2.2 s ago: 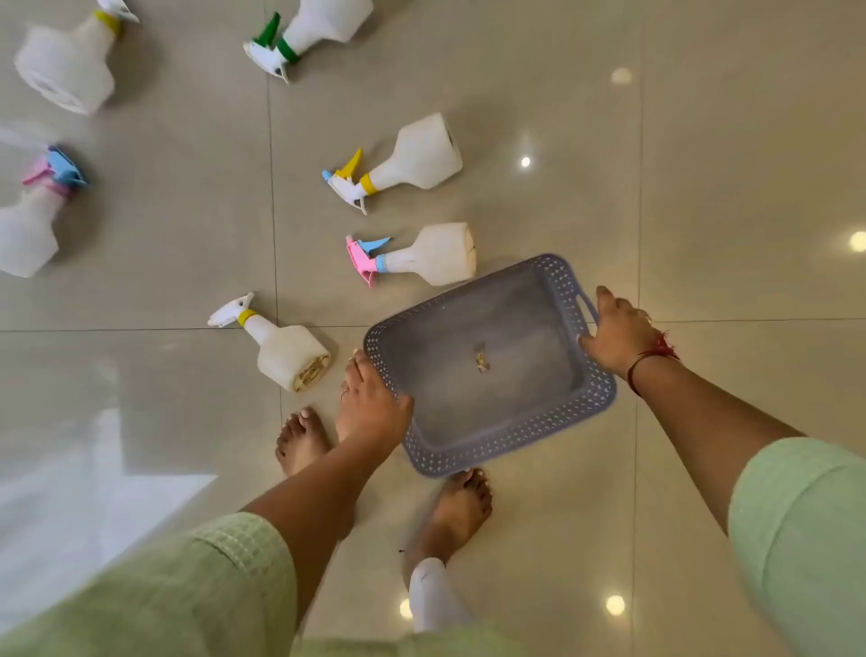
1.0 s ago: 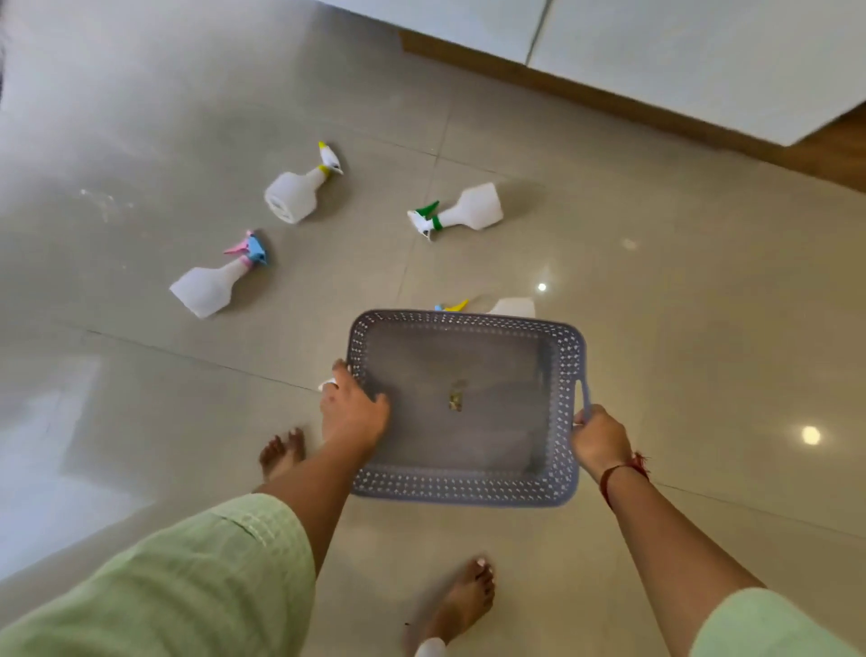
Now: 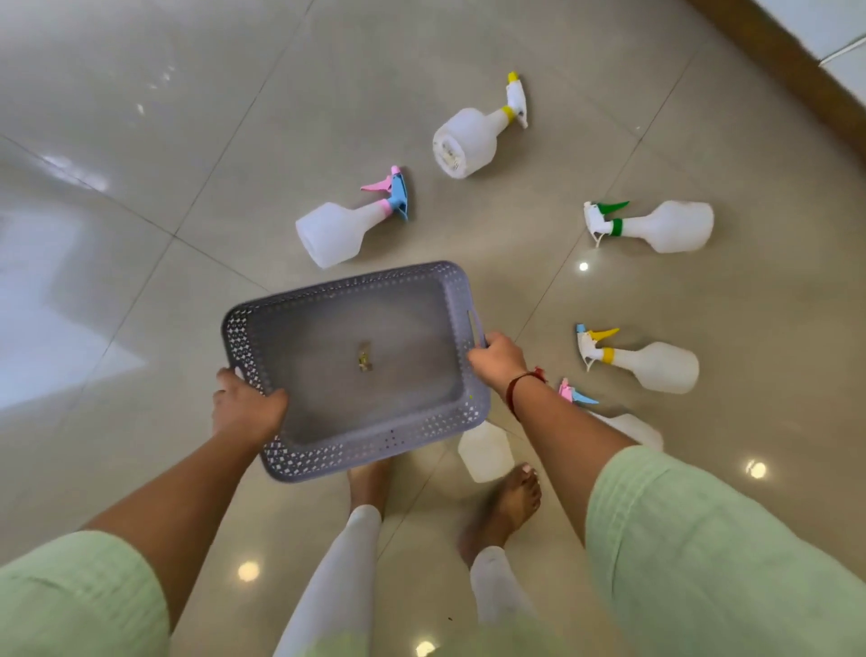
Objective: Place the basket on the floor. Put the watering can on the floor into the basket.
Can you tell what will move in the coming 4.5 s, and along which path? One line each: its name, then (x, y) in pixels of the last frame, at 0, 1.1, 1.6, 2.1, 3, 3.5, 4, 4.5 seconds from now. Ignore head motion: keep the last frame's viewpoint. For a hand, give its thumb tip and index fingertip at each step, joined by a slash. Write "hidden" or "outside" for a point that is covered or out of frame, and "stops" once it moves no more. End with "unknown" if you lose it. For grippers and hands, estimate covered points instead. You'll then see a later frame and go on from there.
grey plastic basket: (356, 370) (375, 331) stops
spray bottle with white head and yellow collar: (484, 447) (484, 447) (476, 434) (558, 421) (326, 367) (336, 402) (331, 406) (325, 393)
left hand: (281, 395)/(233, 382) (413, 393)/(374, 346) (462, 416)/(439, 372) (486, 401)/(463, 354) (310, 411)/(319, 390) (320, 442)/(330, 422) (324, 437)/(319, 404) (437, 392)/(432, 356)
right hand: (475, 356)/(471, 356) (485, 356)/(512, 341) (466, 420)/(479, 406) (556, 417)/(561, 402) (362, 410)/(396, 366) (402, 429)/(418, 398) (427, 432)/(441, 396) (480, 416)/(492, 374)

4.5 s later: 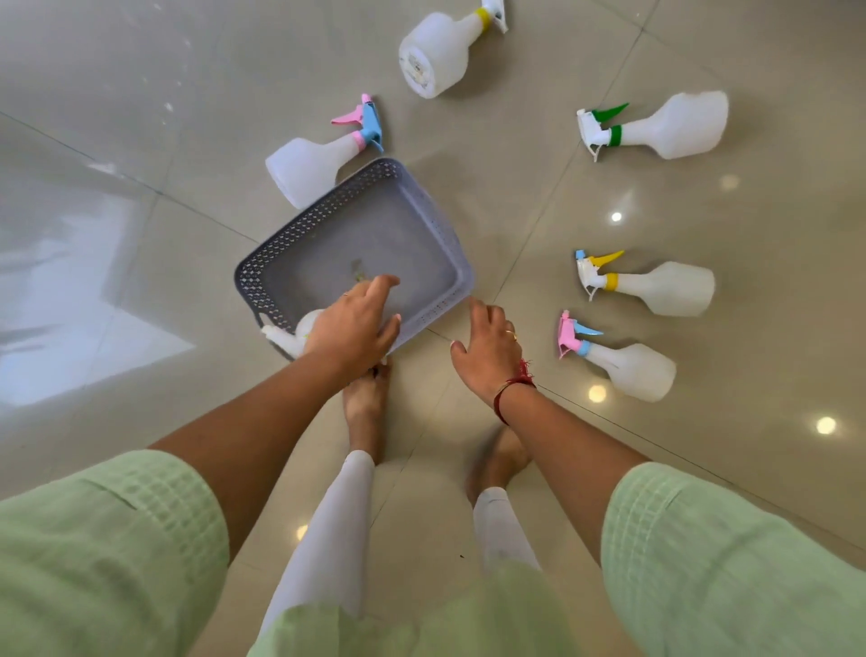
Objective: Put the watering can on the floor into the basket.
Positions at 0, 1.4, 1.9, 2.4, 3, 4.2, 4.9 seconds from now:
spray bottle with pink head and blue trigger: (629, 366) (561, 314) (393, 302) (381, 310) stops
spray bottle with yellow trigger and blue nozzle: (660, 287) (660, 287) (660, 287) (660, 287) (660, 287) (601, 260) (408, 273)
left hand: (400, 311)/(395, 276) (548, 286)/(522, 288) (381, 307)/(360, 308) (378, 320)/(368, 317) (451, 288)/(426, 249) (523, 302)/(518, 281) (346, 277)/(346, 248)
right hand: (457, 340)/(470, 298) (535, 309)/(537, 298) (388, 323)/(384, 277) (372, 332)/(368, 286) (473, 311)/(466, 252) (531, 291)/(555, 228) (411, 281)/(404, 243)

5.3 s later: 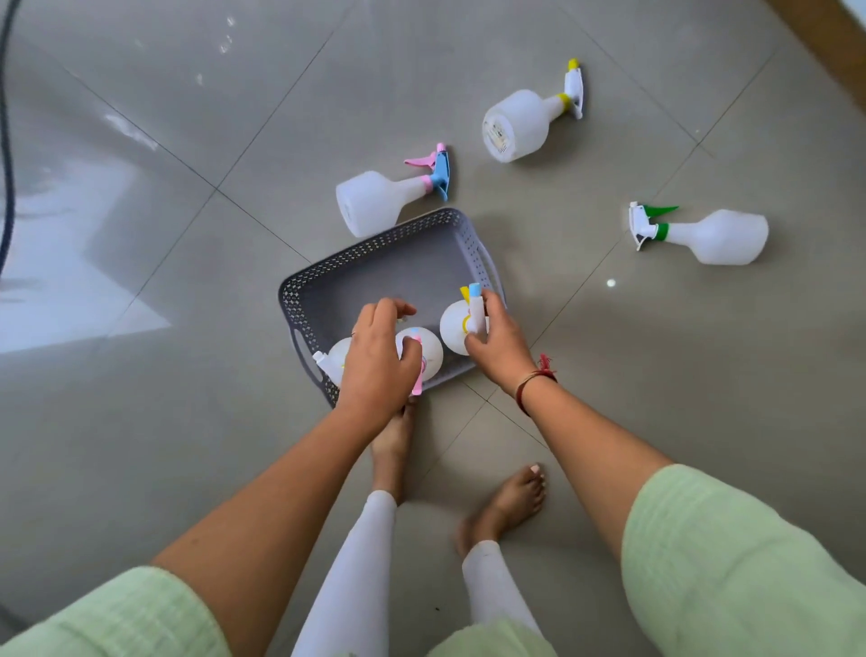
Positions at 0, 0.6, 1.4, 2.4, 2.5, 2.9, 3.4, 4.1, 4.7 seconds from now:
spray bottle with blue head and pink trigger: (383, 198) (383, 198) (377, 197) (318, 289) (309, 293) (295, 297) (302, 291) hidden hidden
spray bottle with white head and yellow nozzle: (526, 121) (526, 121) (526, 121) (526, 121) (526, 121) (526, 121) (526, 121) (526, 121) (508, 135)
left hand: (406, 339)/(411, 314) (391, 235)/(389, 203) (395, 206)/(382, 181) (304, 316)/(308, 261) (286, 322)/(292, 268) (275, 310)/(285, 277) (253, 264)/(248, 222) (458, 168)/(466, 136) (455, 150)/(452, 129)
right hand: (470, 336)/(470, 294) (450, 205)/(487, 184) (432, 165)/(448, 163) (306, 278)/(318, 265) (296, 290)/(307, 275) (288, 306)/(295, 294) (287, 292)/(316, 268) (512, 122)/(540, 141) (498, 108)/(506, 127)

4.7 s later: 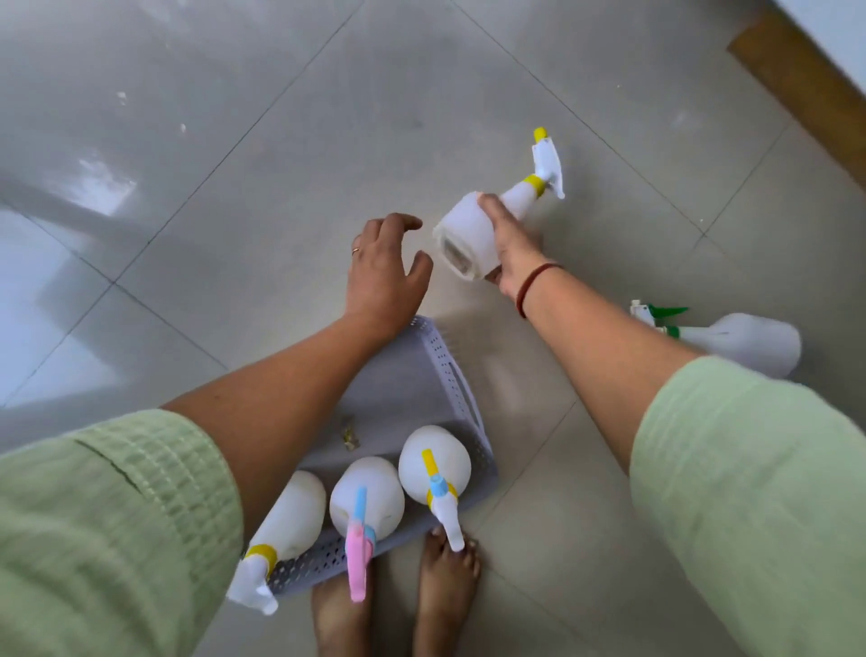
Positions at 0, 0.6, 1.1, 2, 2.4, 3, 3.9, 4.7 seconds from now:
spray bottle with white head and yellow nozzle: (486, 226) (309, 373) (293, 406) (320, 397) stops
spray bottle with green trigger: (737, 341) (737, 341) (737, 341) (737, 341) (737, 341) (731, 344) (467, 397) (387, 384)
left hand: (417, 254)/(414, 226) (347, 290)/(331, 284) (291, 429)/(285, 342) (278, 395)/(295, 342) (531, 364)/(528, 308) (561, 351)/(561, 327) (442, 390)/(449, 354) (271, 511)/(279, 469)
right hand: (473, 198)/(483, 217) (319, 345)/(365, 289) (261, 409)/(269, 382) (331, 395)/(358, 372) (614, 366)/(639, 356) (617, 358)/(659, 310) (489, 383)/(504, 357) (380, 388)/(418, 351)

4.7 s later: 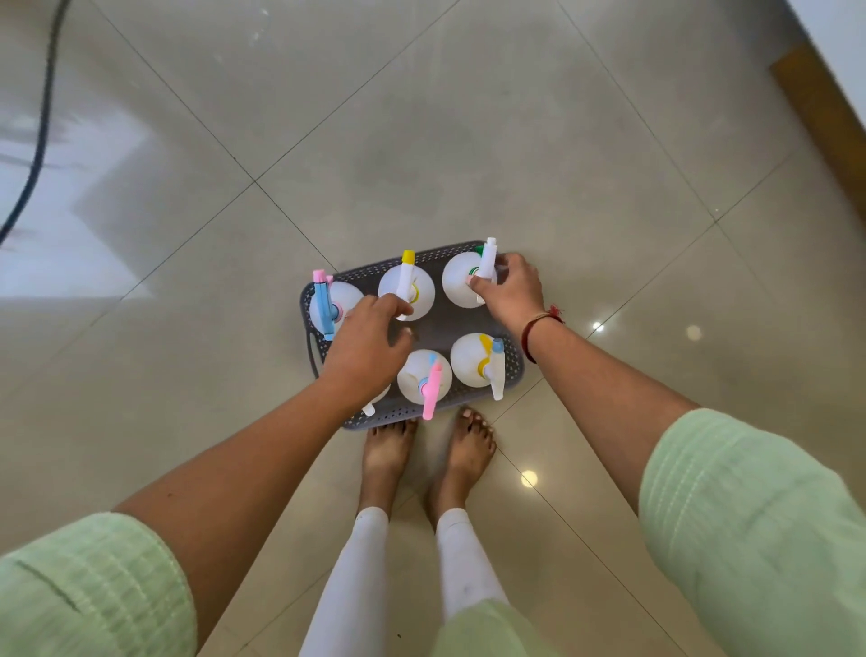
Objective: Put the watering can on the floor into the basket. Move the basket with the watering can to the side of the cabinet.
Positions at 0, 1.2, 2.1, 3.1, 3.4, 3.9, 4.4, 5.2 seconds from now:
spray bottle with white head and yellow nozzle: (406, 290) (406, 290) (406, 290) (409, 289) (418, 290) (422, 304) stops
left hand: (406, 326)/(408, 306) (445, 399)/(410, 408) (380, 318)/(355, 336) (416, 290)/(385, 303) (415, 285)/(394, 299) (381, 320)/(357, 356) (320, 356)/(289, 349) (312, 375)/(315, 372)
right hand: (468, 275)/(493, 259) (477, 365)/(505, 369) (493, 299)/(523, 332) (482, 268)/(495, 276) (482, 275)/(497, 283) (524, 260)/(547, 309) (511, 316)/(531, 306) (513, 324)/(514, 325)

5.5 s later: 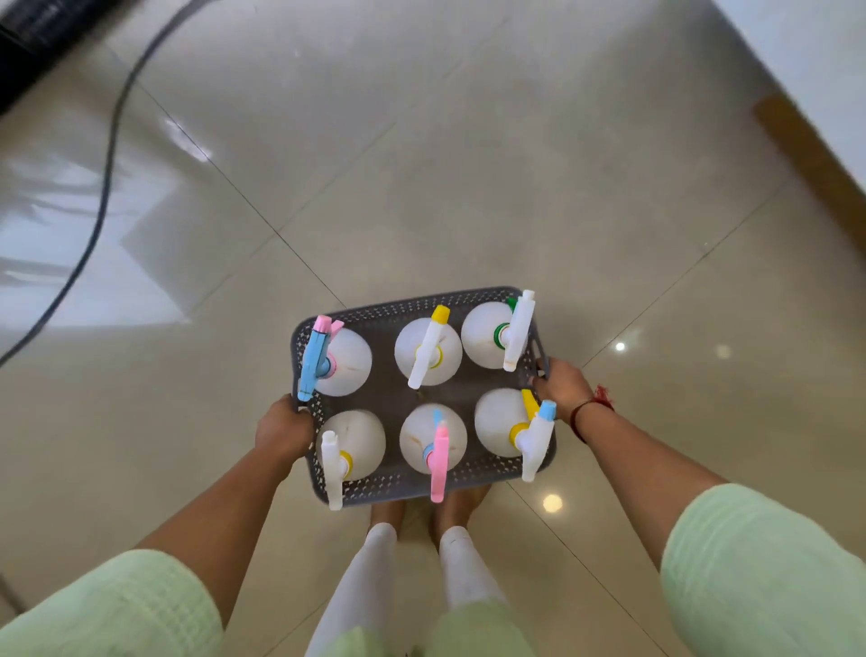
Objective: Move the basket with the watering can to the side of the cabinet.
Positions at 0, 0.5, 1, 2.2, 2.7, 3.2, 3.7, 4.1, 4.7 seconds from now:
grey plastic basket: (422, 396) (493, 638) hidden hidden hidden hidden outside outside (825, 438)
left hand: (302, 414)/(308, 408) (145, 513)/(166, 468) unknown
right hand: (530, 374)/(533, 375) (780, 508)/(742, 489) unknown

